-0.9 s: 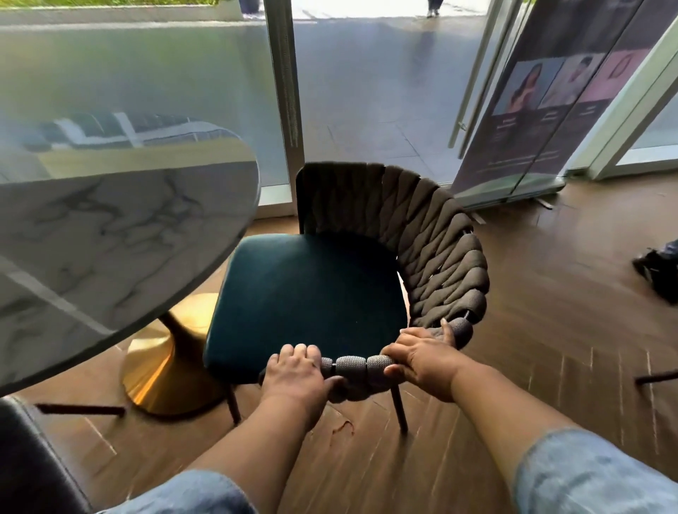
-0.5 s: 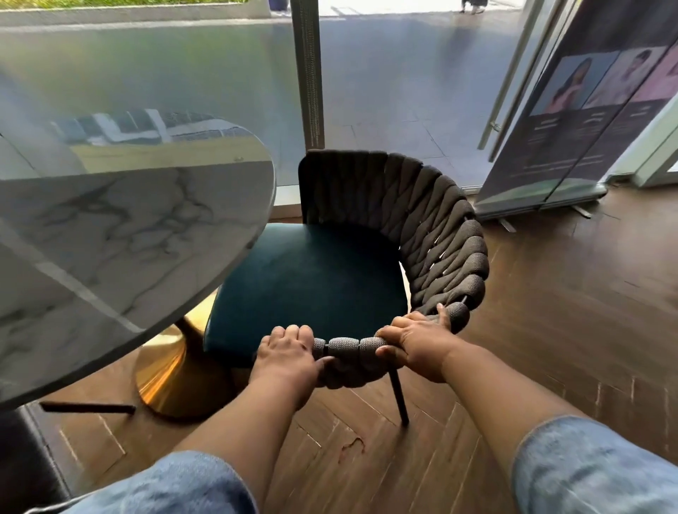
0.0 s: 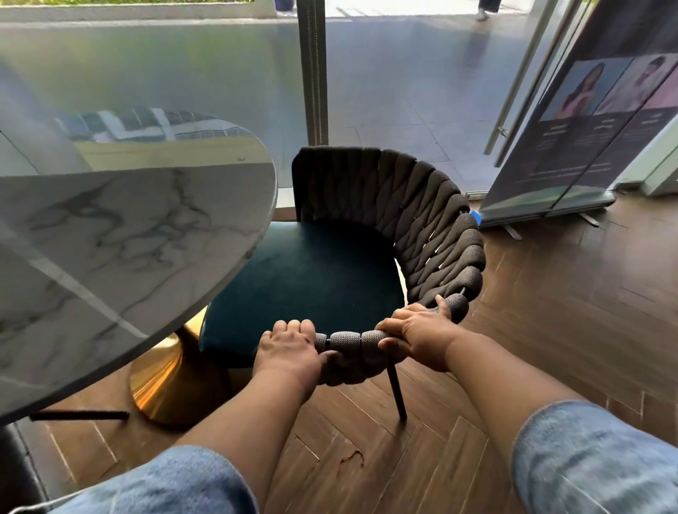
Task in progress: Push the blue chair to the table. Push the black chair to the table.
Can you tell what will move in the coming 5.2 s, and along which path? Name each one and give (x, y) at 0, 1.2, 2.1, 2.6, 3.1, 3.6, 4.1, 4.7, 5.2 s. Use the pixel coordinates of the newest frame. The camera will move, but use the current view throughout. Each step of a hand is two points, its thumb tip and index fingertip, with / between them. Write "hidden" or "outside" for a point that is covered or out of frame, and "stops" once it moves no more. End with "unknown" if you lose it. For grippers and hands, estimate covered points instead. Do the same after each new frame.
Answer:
blue-seated chair with woven backrest: (350, 268) (337, 265) (252, 336) stops
black chair with woven backrest: (15, 472) (15, 472) outside outside outside outside outside outside outside
left hand: (334, 343)/(310, 331) (235, 451)/(240, 424) unknown
right hand: (377, 337)/(373, 327) (336, 372)/(349, 344) unknown

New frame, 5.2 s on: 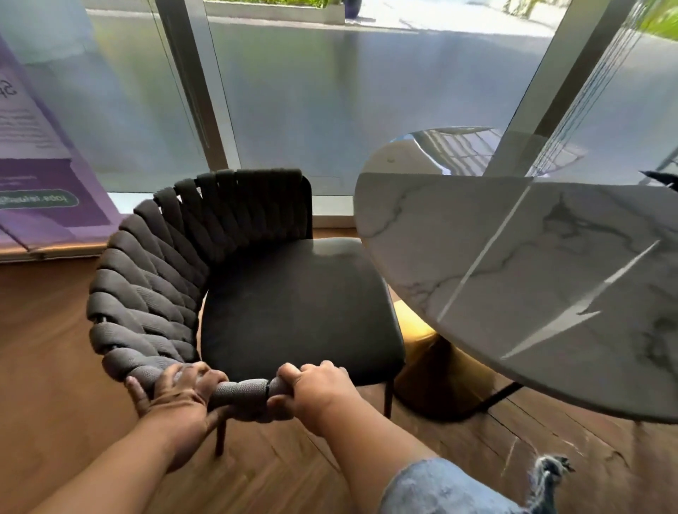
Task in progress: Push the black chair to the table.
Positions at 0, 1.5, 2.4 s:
black chair with woven backrest: (250, 299) (287, 250) (284, 270)
left hand: (237, 394)/(230, 371) (266, 301)/(255, 290) (279, 334)/(262, 321)
right hand: (269, 400)/(288, 382) (295, 305)/(307, 304) (335, 348)/(333, 318)

